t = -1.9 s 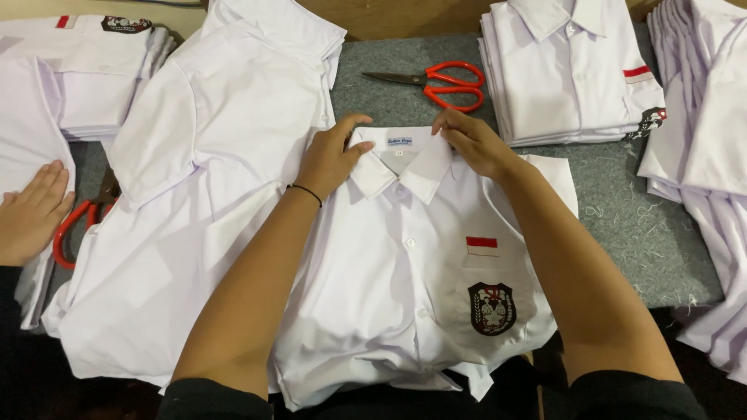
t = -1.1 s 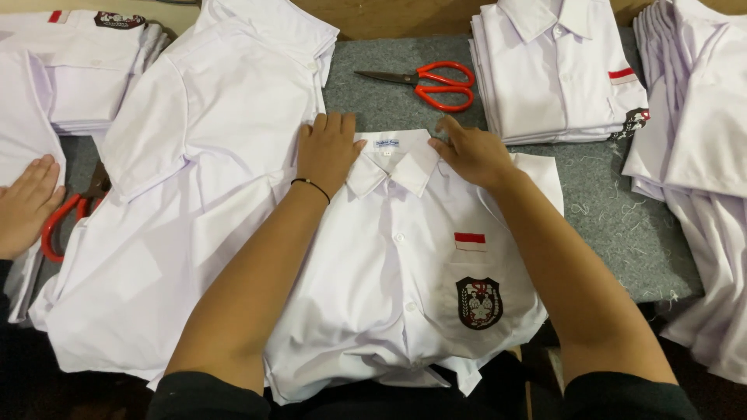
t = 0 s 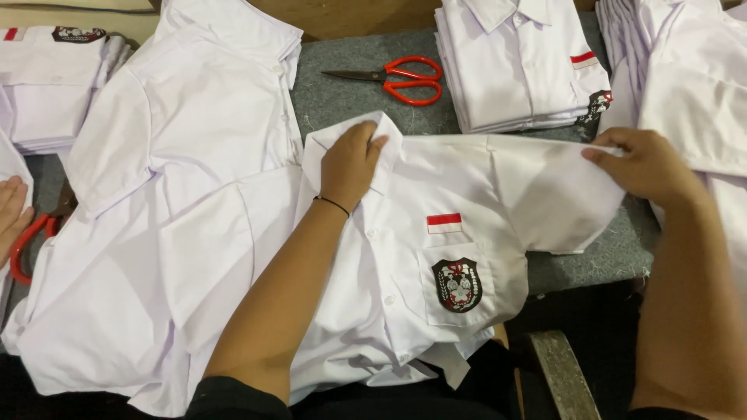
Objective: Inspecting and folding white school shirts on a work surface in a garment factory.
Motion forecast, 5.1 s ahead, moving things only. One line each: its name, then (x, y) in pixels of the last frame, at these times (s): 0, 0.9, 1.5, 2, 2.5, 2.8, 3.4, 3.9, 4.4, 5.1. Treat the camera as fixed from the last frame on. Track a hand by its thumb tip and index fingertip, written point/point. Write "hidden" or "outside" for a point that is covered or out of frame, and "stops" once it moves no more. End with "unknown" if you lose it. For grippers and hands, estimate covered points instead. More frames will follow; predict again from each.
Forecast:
left hand: (383, 137)/(372, 143) (388, 151)/(377, 142) stops
right hand: (589, 154)/(590, 153) (551, 213)/(557, 206) (488, 226)/(493, 225) (488, 256)/(490, 251) (490, 248)/(493, 245) (484, 244)/(484, 241) (428, 237)/(431, 234) (502, 126)/(506, 95) (515, 257)/(521, 252) (621, 225)/(619, 223)

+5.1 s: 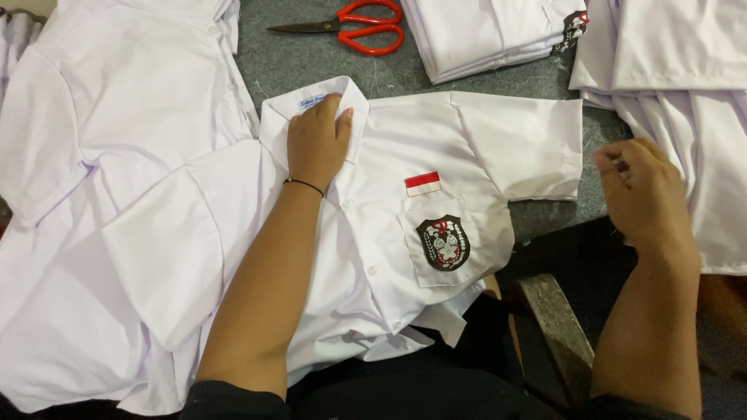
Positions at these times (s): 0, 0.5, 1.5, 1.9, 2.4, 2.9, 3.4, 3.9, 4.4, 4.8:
white school shirt with flag patch and pocket badge: (369, 264) (370, 263) (328, 237) (336, 233) (340, 237) (341, 243) (340, 241) (341, 240) (333, 224) (324, 203)
left hand: (346, 112)/(340, 104) (372, 126)/(389, 102) (288, 26)/(276, 25) (303, 88)/(330, 30) (423, 130)/(419, 131) (442, 98)/(464, 50) (386, 144)/(380, 141) (414, 122)/(413, 120) (369, 90)/(365, 90) (318, 68)/(317, 77)
right hand: (604, 160)/(601, 158) (496, 226)/(509, 227) (462, 193)/(460, 175) (476, 219)/(479, 192) (478, 218)/(479, 193) (477, 218)/(477, 198) (477, 215)/(480, 196) (478, 214)/(480, 198) (495, 222)/(498, 208) (530, 265)/(505, 200)

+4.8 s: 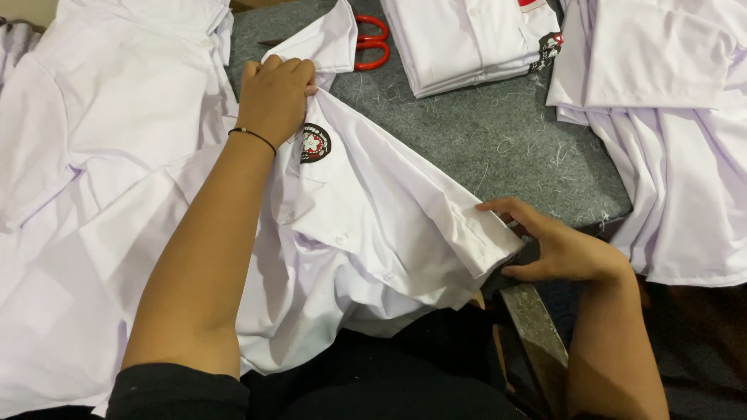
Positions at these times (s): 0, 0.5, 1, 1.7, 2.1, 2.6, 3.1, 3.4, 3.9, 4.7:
white school shirt with flag patch and pocket badge: (306, 210) (307, 211) (314, 222) (311, 225) (308, 224) (341, 190) (333, 189) (333, 192) (332, 197) (337, 199)
left hand: (305, 81)/(304, 89) (307, 85)/(308, 92) (319, 107)/(345, 100) (349, 126)/(363, 118) (272, 100)/(252, 103) (158, 79)/(138, 88) (309, 155)/(310, 129) (353, 222)/(358, 182) (401, 318)/(415, 298) (309, 94)/(309, 99)
right hand: (504, 273)/(480, 210) (511, 203)/(518, 199) (555, 210)/(532, 198) (557, 185)/(556, 175) (537, 197)/(540, 197) (590, 133)/(596, 135) (476, 186)/(475, 162) (427, 249)/(416, 206) (439, 256)/(427, 221) (444, 257)/(433, 221)

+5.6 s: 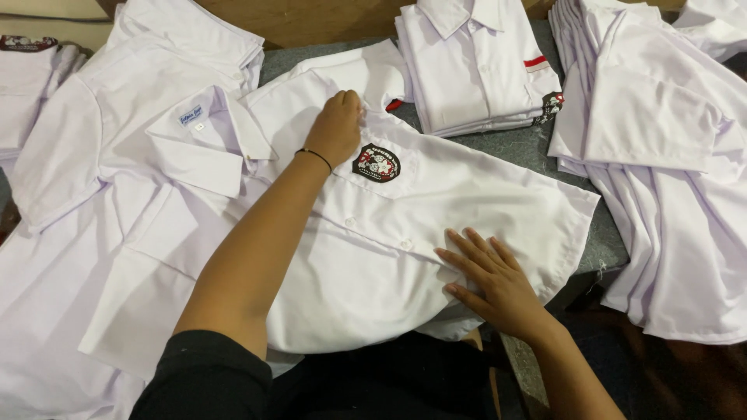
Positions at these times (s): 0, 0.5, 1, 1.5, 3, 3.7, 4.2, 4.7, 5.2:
white school shirt with flag patch and pocket badge: (348, 224) (349, 224) (352, 227) (350, 224) (347, 191) (336, 165) (332, 164) (330, 169) (335, 171)
left hand: (357, 116)/(356, 116) (401, 109)/(434, 82) (413, 122)/(411, 127) (398, 104)/(415, 104) (190, 57)/(147, 71) (303, 249)/(314, 226) (276, 270)/(283, 281) (252, 280)/(276, 286) (168, 186)/(175, 168)
right hand: (446, 289)/(440, 254) (449, 290)/(439, 252) (447, 288)/(442, 253) (451, 289)/(442, 250) (567, 121)/(565, 128) (404, 274)/(396, 247) (402, 301)/(404, 299) (445, 316)/(432, 314) (547, 221)/(550, 234)

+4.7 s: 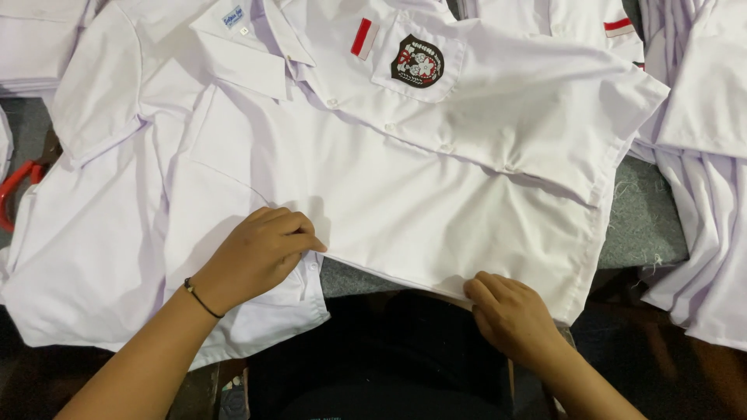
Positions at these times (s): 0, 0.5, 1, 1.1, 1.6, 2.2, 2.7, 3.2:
left hand: (297, 244)/(321, 252) (221, 138)/(228, 120) (195, 28)/(196, 47) (222, 19)/(196, 22) (186, 54)/(219, 44) (298, 73)/(310, 47) (300, 90)/(295, 63) (213, 178)/(186, 137)
right hand: (488, 300)/(475, 297) (613, 214)/(613, 228) (598, 198)/(608, 216) (600, 197)/(608, 213) (612, 204)/(619, 219) (589, 201)/(603, 177) (561, 209)/(576, 177) (371, 303)/(376, 273)

